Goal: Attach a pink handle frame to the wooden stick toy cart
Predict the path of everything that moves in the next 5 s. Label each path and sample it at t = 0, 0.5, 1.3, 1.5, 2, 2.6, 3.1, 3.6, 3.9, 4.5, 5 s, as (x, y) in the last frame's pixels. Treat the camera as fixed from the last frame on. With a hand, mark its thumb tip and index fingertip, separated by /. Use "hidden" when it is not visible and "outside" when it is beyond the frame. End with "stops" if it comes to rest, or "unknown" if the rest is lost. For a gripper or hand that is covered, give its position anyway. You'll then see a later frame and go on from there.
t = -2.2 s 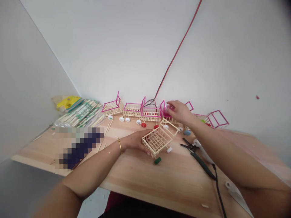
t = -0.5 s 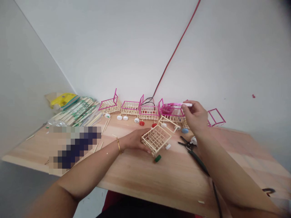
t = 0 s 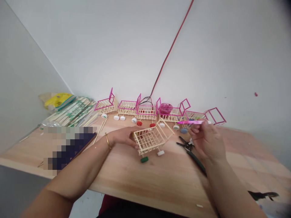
wooden stick toy cart with green and white wheels: (150, 139) (152, 143) (152, 143) (153, 143) (152, 143) (154, 140) (151, 136) (151, 136) (152, 135) (151, 132) (147, 130)
pink and white paintbrush: (193, 122) (189, 123) (186, 122) (188, 124) (195, 134) (196, 120) (193, 123) (193, 123) (192, 123) (198, 124) (190, 126)
left hand: (138, 152)/(150, 133) (139, 153)/(151, 133) (140, 152)/(151, 134) (140, 151)/(152, 134) (140, 151)/(151, 134) (143, 148)/(151, 132) (136, 146)/(143, 116) (143, 153)/(142, 118) (145, 150)/(143, 117) (145, 141)/(146, 117) (143, 137)/(144, 115)
right hand: (204, 121)/(201, 125) (199, 122)/(193, 124) (195, 121)/(190, 123) (197, 122)/(191, 123) (205, 125)/(198, 131) (206, 122)/(203, 121) (201, 125)/(199, 122) (200, 125)/(198, 122) (201, 125)/(198, 122) (204, 124)/(202, 123) (195, 124)/(192, 124)

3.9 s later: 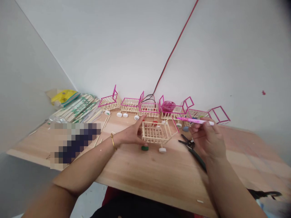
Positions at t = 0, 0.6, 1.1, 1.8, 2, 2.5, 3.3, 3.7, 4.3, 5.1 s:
wooden stick toy cart with green and white wheels: (155, 132) (154, 129) (150, 127) (150, 127) (150, 127) (150, 127) (149, 128) (150, 129) (149, 129) (150, 122)
pink and white paintbrush: (196, 121) (201, 122) (193, 124) (190, 124) (189, 124) (190, 130) (191, 126) (191, 126) (190, 141) (198, 124)
left hand: (148, 147)/(146, 114) (148, 137)/(149, 114) (146, 133)/(147, 113) (146, 134)/(147, 113) (145, 134)/(147, 113) (145, 133)/(146, 112) (145, 135)/(147, 114) (145, 135)/(147, 114) (144, 135)/(147, 114) (140, 123)/(145, 116)
right hand: (205, 122)/(202, 120) (208, 122)/(206, 121) (198, 122)/(195, 122) (195, 122)/(192, 122) (194, 122)/(192, 122) (193, 125)/(193, 128) (194, 124)/(193, 125) (193, 124)/(192, 125) (192, 134)/(192, 137) (206, 125)/(201, 125)

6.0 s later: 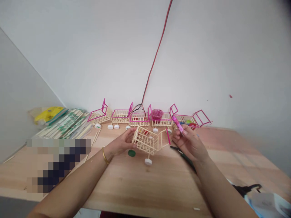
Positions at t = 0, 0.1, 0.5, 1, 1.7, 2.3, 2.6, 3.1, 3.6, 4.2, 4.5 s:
wooden stick toy cart with green and white wheels: (146, 140) (144, 142) (137, 141) (138, 141) (137, 139) (141, 144) stops
pink and white paintbrush: (179, 125) (178, 125) (181, 124) (171, 133) (167, 129) (163, 130) (162, 130) (161, 132) (160, 135) (159, 141) (161, 137)
left hand: (137, 148)/(139, 130) (136, 152)/(140, 130) (131, 154)/(135, 125) (133, 152)/(135, 123) (131, 147)/(135, 127) (133, 151)/(139, 131) stops
right hand: (182, 130)/(182, 130) (182, 130)/(182, 131) (184, 128)/(182, 130) (173, 136)/(169, 135) (170, 134)/(165, 134) (168, 136)/(163, 136) (167, 135)/(162, 135) (166, 136)/(162, 137) (165, 140)/(161, 139) (164, 144)/(160, 146) (166, 141)/(163, 140)

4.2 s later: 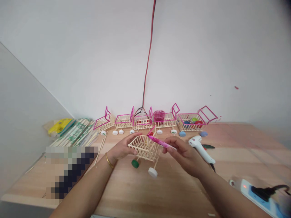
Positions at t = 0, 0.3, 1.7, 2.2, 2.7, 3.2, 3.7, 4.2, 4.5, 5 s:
wooden stick toy cart with green and white wheels: (145, 148) (145, 148) (145, 148) (145, 149) (145, 148) (145, 147) (148, 147) (148, 149) (151, 151) (152, 152)
pink and white paintbrush: (162, 144) (164, 139) (172, 134) (173, 134) (173, 135) (170, 141) (180, 132) (178, 133) (178, 132) (179, 127)
left hand: (137, 155)/(142, 134) (138, 156)/(142, 135) (137, 156)/(142, 135) (137, 156)/(142, 135) (137, 155)/(142, 134) (139, 153)/(141, 133) (143, 161)/(143, 131) (134, 162)/(140, 131) (138, 167)/(143, 132) (139, 162)/(146, 142)
right hand: (166, 147)/(164, 148) (169, 142)/(166, 142) (175, 136)/(173, 137) (176, 136)/(174, 138) (176, 138)/(174, 139) (175, 143)/(171, 141) (184, 132)/(184, 131) (183, 132)/(182, 131) (182, 132)/(182, 131) (184, 127)/(181, 125)

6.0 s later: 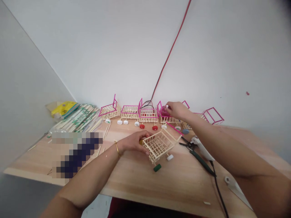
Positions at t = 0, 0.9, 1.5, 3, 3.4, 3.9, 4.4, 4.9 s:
wooden stick toy cart with green and white wheels: (159, 145) (157, 142) (157, 140) stops
pink and white paintbrush: (167, 107) (173, 106) (198, 118) (189, 134) (190, 133) (187, 136) (192, 135) (188, 141)
left hand: (150, 157)/(149, 143) (151, 152)/(148, 139) (152, 148)/(147, 138) (152, 144)/(145, 136) (153, 145)/(146, 137) (153, 146)/(146, 137) (154, 148)/(148, 138) (155, 150)/(149, 139)
right hand: (166, 108)/(166, 109) (173, 108)/(171, 106) (202, 120)/(203, 123) (191, 136)/(190, 134) (191, 136)/(191, 133) (190, 137)/(188, 136) (193, 137)/(192, 136) (188, 142)/(186, 141)

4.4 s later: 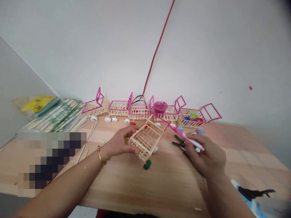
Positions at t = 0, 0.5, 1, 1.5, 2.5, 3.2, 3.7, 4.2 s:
pink and white paintbrush: (186, 137) (180, 145) (184, 143) (196, 138) (189, 140) (191, 138) (192, 137) (189, 142)
left hand: (141, 154)/(136, 139) (142, 156)/(137, 140) (143, 160)/(137, 142) (134, 142)/(134, 134) (128, 134)/(134, 132) (126, 130)/(136, 133) (124, 129)/(136, 131) unknown
right hand: (186, 140)/(185, 138) (180, 145)/(179, 145) (183, 144)/(181, 143) (194, 140)/(196, 138) (189, 143)/(190, 140) (192, 143)/(193, 139) (193, 142)/(194, 138) (191, 145)/(192, 142)

